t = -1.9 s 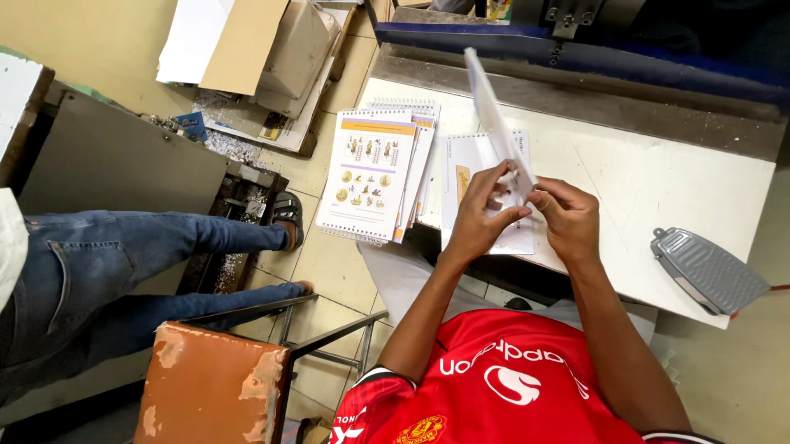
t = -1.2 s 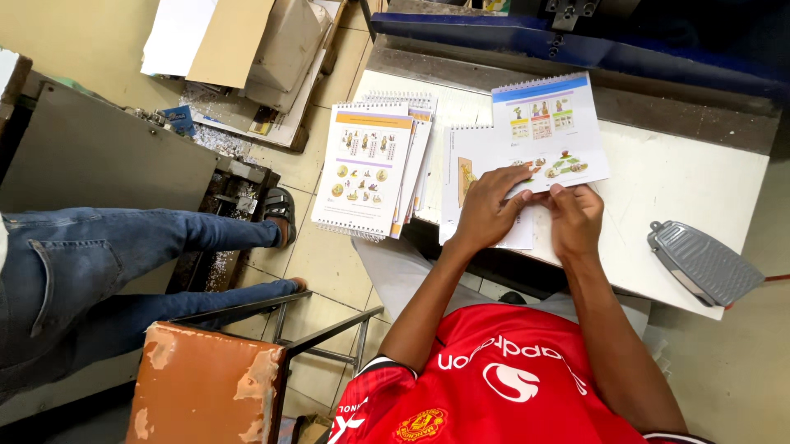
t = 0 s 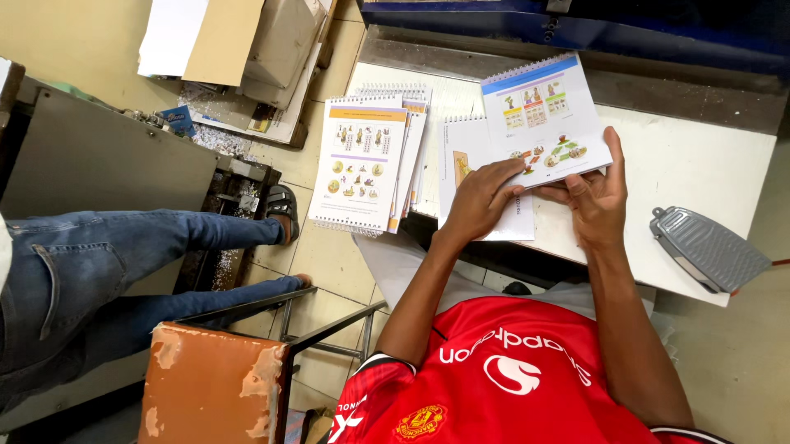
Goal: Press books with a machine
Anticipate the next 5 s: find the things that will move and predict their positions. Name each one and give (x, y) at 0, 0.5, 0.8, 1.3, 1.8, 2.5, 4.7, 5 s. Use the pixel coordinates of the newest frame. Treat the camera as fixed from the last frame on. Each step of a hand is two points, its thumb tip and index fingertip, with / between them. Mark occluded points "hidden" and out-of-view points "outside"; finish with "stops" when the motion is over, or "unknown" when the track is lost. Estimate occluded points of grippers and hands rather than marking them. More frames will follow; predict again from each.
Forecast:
spiral-bound illustrated book: (546, 122) (543, 124) (540, 126) (538, 126) (539, 130) (538, 233) hidden hidden
left hand: (523, 186)/(527, 165) (527, 193)/(524, 164) (530, 196)/(522, 163) (540, 195)/(524, 159) (509, 156)/(519, 144) (478, 228)/(472, 239) (337, 215)/(309, 221) (329, 201)/(318, 199)
right hand: (570, 175)/(617, 129) (568, 182)/(615, 132) (566, 185)/(610, 134) (567, 183)/(598, 140) (565, 168)/(590, 146) (607, 257)/(621, 212) unknown

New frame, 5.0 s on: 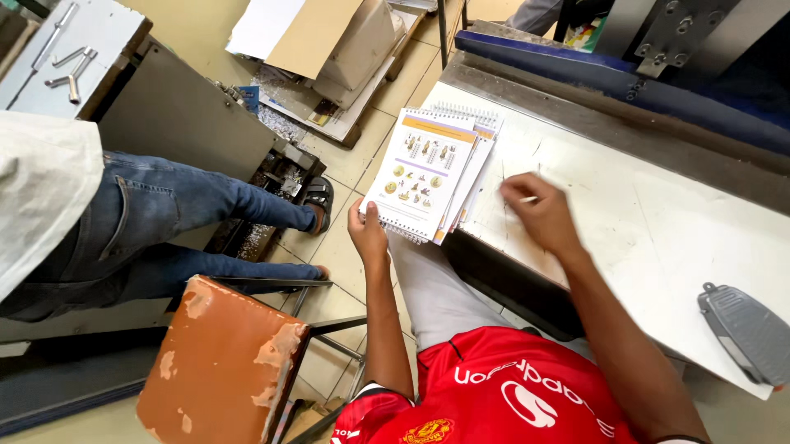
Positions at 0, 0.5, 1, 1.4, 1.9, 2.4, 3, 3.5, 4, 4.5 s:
spiral-bound illustrated book: (420, 174) (417, 175) (423, 178) (430, 168) (447, 172) (526, 221) (585, 220) (570, 190) (590, 154) (588, 155)
left hand: (375, 204)/(364, 200) (375, 222)/(361, 213) (380, 224)/(369, 216) (388, 227)/(375, 202) (406, 224)/(410, 219) (481, 192)/(494, 178) (548, 167)/(547, 151) (576, 262)/(564, 217) (575, 216)/(568, 186) (586, 219)/(573, 175)
right hand: (502, 197)/(506, 181) (419, 243)/(414, 226) (417, 239)/(424, 232) (429, 221)/(437, 221) (462, 238)/(459, 230) (527, 228)/(542, 206) (619, 186)/(621, 169) (612, 143)/(613, 135) (573, 131)/(594, 115) (612, 192)/(611, 174)

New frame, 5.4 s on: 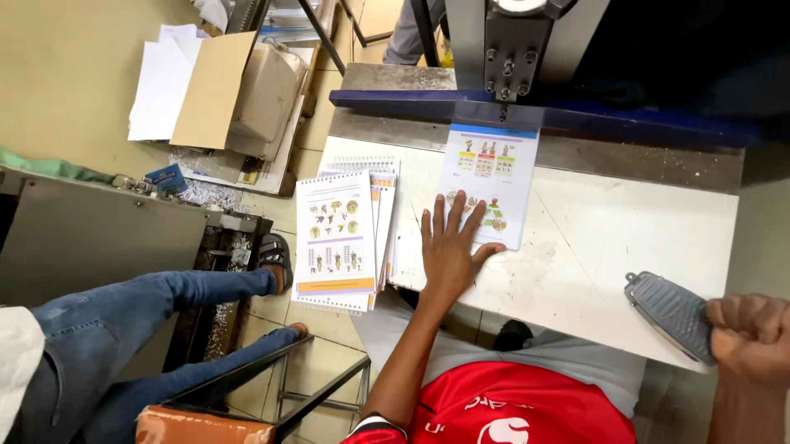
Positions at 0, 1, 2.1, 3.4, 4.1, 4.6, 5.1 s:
spiral-bound illustrated book: (486, 184) (482, 178) (488, 267) (474, 278) (603, 171) hidden hidden
left hand: (502, 246)/(481, 201) (497, 243)/(484, 196) (417, 315)/(428, 276) (387, 233)/(311, 198) (367, 315)/(319, 275) (294, 290)/(266, 279) (311, 285)/(291, 270)
right hand: (777, 316)/(762, 344) (738, 309)/(722, 350) (546, 316)/(558, 281) (514, 311)/(513, 319) (748, 186)/(785, 182) outside (367, 294)/(355, 254)

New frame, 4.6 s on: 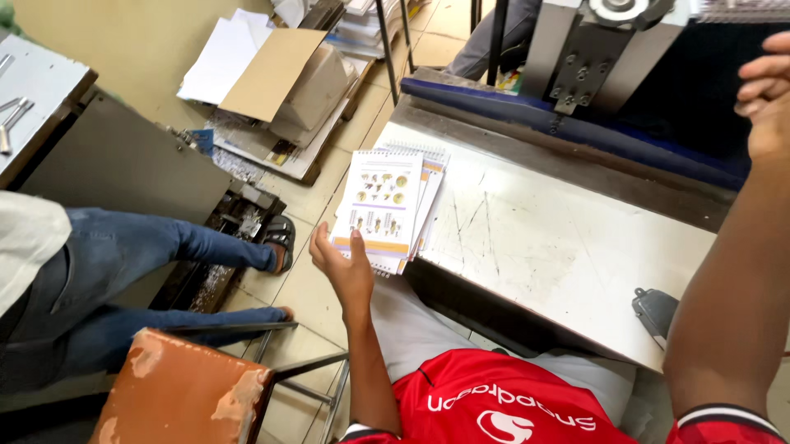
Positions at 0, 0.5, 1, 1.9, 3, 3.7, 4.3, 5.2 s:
spiral-bound illustrated book: (377, 207) (380, 205) (423, 199) (540, 248) (538, 194) stops
left hand: (352, 235)/(325, 223) (353, 246)/(336, 230) (394, 246)/(393, 233) (508, 192)/(518, 187) (529, 237)/(518, 204) (526, 237)/(518, 200) (526, 239)/(520, 202) (526, 242)/(508, 197)
right hand: outside/(766, 46) (404, 265)/(401, 227) (450, 230)/(446, 220) (546, 296)/(531, 295) (521, 159)/(548, 144) (524, 268)/(555, 277) (490, 368)/(524, 352) (720, 306)/(704, 341)

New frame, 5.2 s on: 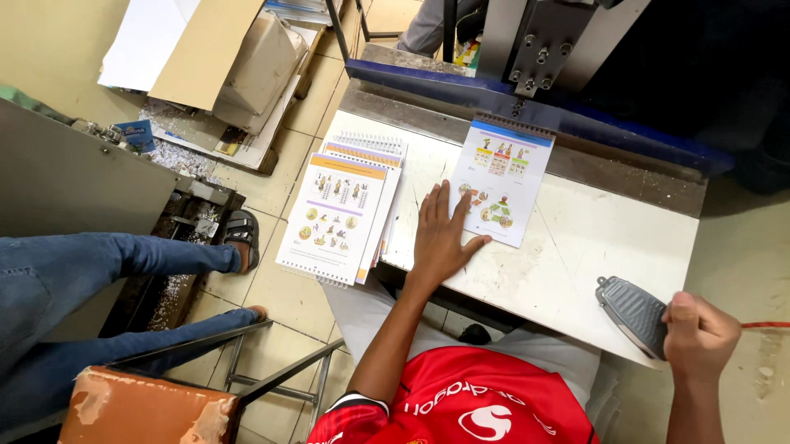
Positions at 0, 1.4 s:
spiral-bound illustrated book: (499, 181) (501, 250)
left hand: (490, 237)/(469, 190) (500, 329)/(468, 274)
right hand: (681, 294)/(666, 328) (517, 330)/(534, 297)

